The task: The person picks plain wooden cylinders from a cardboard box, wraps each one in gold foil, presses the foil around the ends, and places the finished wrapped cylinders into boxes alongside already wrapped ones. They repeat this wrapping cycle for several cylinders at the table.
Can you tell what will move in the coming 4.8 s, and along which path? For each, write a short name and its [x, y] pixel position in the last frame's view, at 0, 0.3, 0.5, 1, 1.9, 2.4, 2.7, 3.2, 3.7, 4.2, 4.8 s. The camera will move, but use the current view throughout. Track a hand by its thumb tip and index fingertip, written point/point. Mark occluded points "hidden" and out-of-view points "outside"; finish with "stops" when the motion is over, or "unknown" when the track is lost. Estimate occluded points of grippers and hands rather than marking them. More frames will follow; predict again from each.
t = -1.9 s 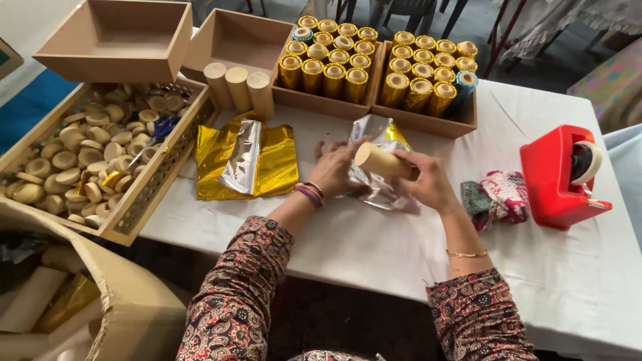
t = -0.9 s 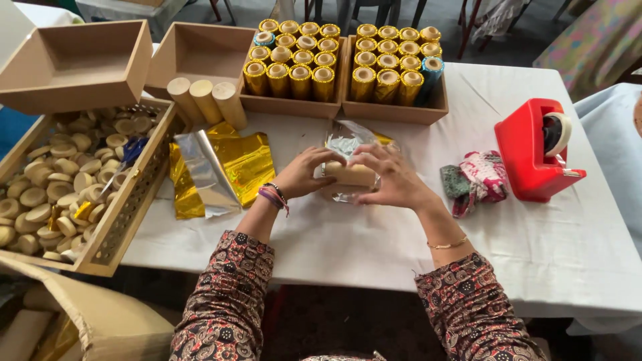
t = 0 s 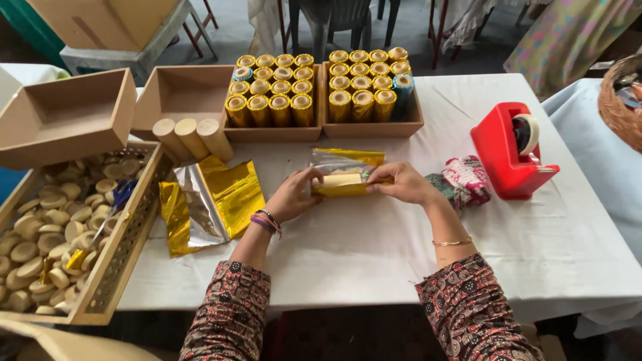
wooden cylinder (gets gold wrapping): [341, 183] [343, 180] [343, 178] [335, 180] [334, 183] [335, 185] [336, 185] [335, 186] [332, 186] [334, 184] [344, 199]
gold foil sheet: [346, 172] [349, 172] [347, 167] [342, 165] [336, 168] [338, 173] [342, 181] [343, 180] [333, 180] [335, 178] [348, 195]
left hand: [323, 203]/[321, 182] [321, 194]/[324, 172] [321, 191]/[324, 170] [318, 189]/[311, 172] [318, 192]/[314, 177] [319, 192]/[316, 177] [320, 190]/[318, 178] [319, 189]/[318, 180] [310, 176]/[314, 169] [320, 202]/[321, 178] [321, 214]/[323, 193]
right hand: [370, 191]/[368, 186] [372, 182]/[372, 174] [369, 166]/[372, 158] [333, 201]/[331, 178] [337, 191]/[336, 173] [339, 188]/[339, 175] [335, 193]/[331, 177] [328, 198]/[323, 186] [334, 192]/[329, 179] [339, 189]/[336, 176] [361, 178]/[353, 186]

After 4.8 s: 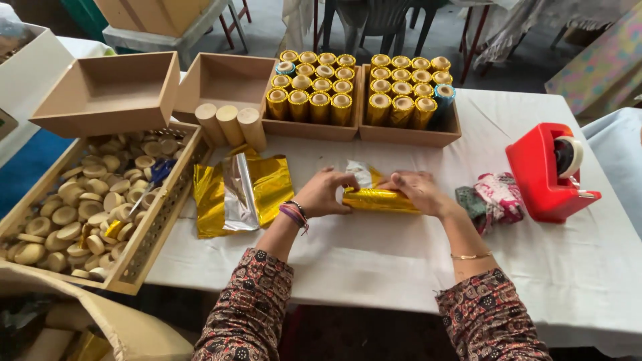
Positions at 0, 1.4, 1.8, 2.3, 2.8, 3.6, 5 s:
left hand: [350, 211]/[353, 190] [351, 211]/[358, 190] [352, 206]/[354, 186] [340, 172]/[349, 165] [348, 182]/[347, 179] [354, 224]/[361, 191] [351, 218]/[354, 196]
right hand: [392, 179]/[381, 187] [400, 176]/[399, 171] [369, 204]/[368, 188] [366, 198]/[364, 181] [369, 200]/[367, 177] [376, 221]/[371, 201] [374, 220]/[377, 195]

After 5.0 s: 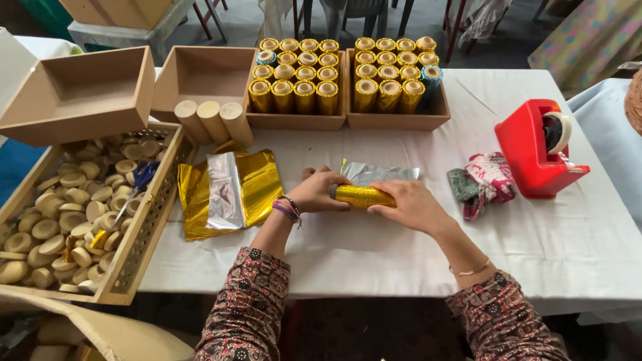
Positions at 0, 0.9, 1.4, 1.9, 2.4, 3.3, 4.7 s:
wooden cylinder (gets gold wrapping): [365, 197] [363, 188] [365, 188] [360, 179] [361, 168] [376, 146] [382, 148]
gold foil sheet: [371, 191] [368, 185] [367, 187] [360, 179] [361, 168] [382, 140] [388, 140]
left hand: [346, 209]/[349, 186] [348, 197]/[348, 166] [348, 182]/[340, 161] [347, 189]/[346, 172] [348, 184]/[346, 156] [358, 178]/[360, 166] [367, 183]/[358, 160]
right hand: [370, 210]/[372, 184] [374, 192]/[370, 177] [369, 195]/[371, 175] [362, 189]/[360, 168] [362, 161]/[360, 154] [362, 183]/[362, 158] [373, 174]/[365, 155]

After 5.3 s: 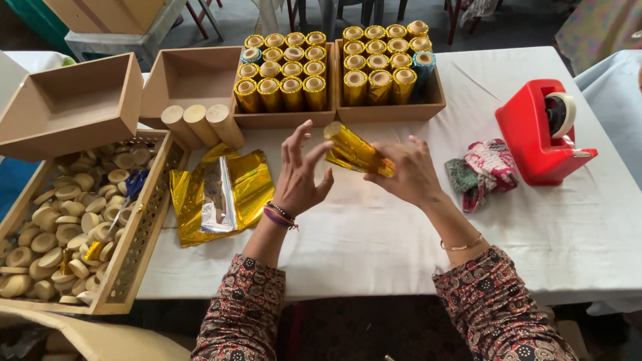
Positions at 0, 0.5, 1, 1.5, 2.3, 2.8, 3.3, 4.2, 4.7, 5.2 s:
wooden cylinder (gets gold wrapping): [355, 149] [348, 157] [349, 177] [350, 157] [351, 165] [358, 171] [357, 167] [357, 173] [356, 165] [351, 174]
gold foil sheet: [356, 150] [348, 157] [345, 176] [349, 157] [348, 164] [354, 162] [356, 166] [357, 173] [356, 165] [351, 174]
left hand: [330, 170]/[325, 137] [329, 159]/[317, 150] [332, 196]/[326, 155] [329, 173]/[324, 156] [325, 163]/[320, 162] [346, 173]/[342, 150] [339, 168]/[344, 162] [340, 172]/[341, 168] [346, 178]/[345, 159] [352, 178]/[351, 171]
right hand: [364, 178]/[371, 147] [359, 188]/[364, 160] [359, 200]/[355, 170] [368, 171]/[368, 143] [360, 190]/[362, 159] [356, 187]/[354, 168] [353, 188]/[359, 159] [353, 191]/[355, 161] [354, 188]/[358, 158] [349, 193]/[345, 167]

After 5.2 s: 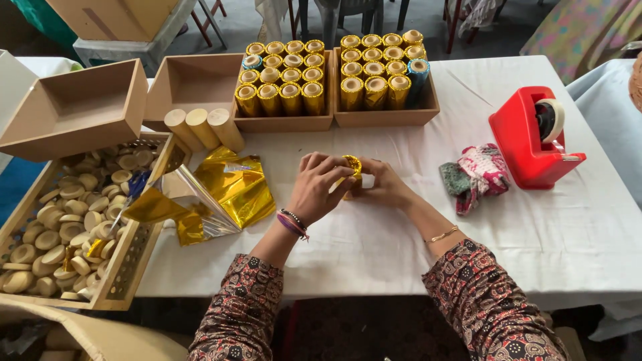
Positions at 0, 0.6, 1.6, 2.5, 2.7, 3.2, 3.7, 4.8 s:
stack of gold foil sheets: [213, 196] [213, 196] [221, 176] [222, 200] stops
plain wooden cylinder: [225, 129] [225, 129] [225, 129] [225, 129] [221, 123] [190, 155] [193, 174] [193, 174]
left hand: [351, 180]/[350, 173] [303, 198]/[286, 173] [249, 183]/[226, 161] [219, 139]/[200, 133] [235, 120]/[208, 101] [195, 134]/[168, 120] [128, 144]/[111, 147] [146, 177]/[144, 164]

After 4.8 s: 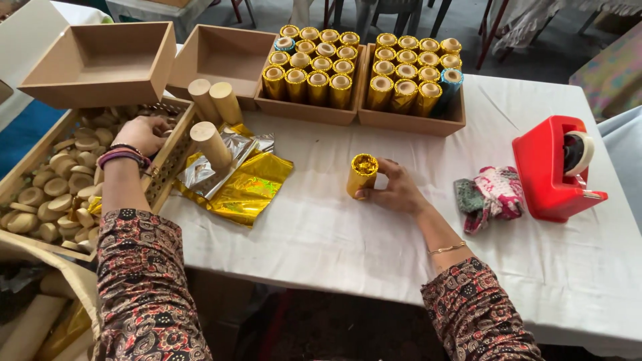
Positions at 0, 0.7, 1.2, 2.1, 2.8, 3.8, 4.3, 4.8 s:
wooden cylinder (gets gold wrapping): [361, 176] [361, 175] [362, 172] [368, 171] [390, 150] [416, 139] [462, 96] [453, 104]
gold foil sheet: [361, 176] [361, 175] [362, 172] [368, 171] [390, 150] [416, 139] [462, 96] [453, 104]
round wooden cap: hidden hidden [112, 116] [369, 162] [403, 135] [437, 124] [474, 84] [457, 95]
left hand: [168, 142]/[168, 128] [136, 152]/[126, 142] [108, 113]/[110, 113] [366, 183]/[369, 168] [384, 177]/[378, 142] [380, 170]/[370, 128] [385, 172]/[377, 131] [390, 175]/[383, 135]
right hand: [358, 195]/[359, 167] [357, 194]/[359, 166] [358, 192]/[360, 162] [364, 190]/[364, 162] [376, 165]/[387, 139] [410, 154]/[415, 137] [448, 104]/[471, 98] [437, 117]/[466, 103]

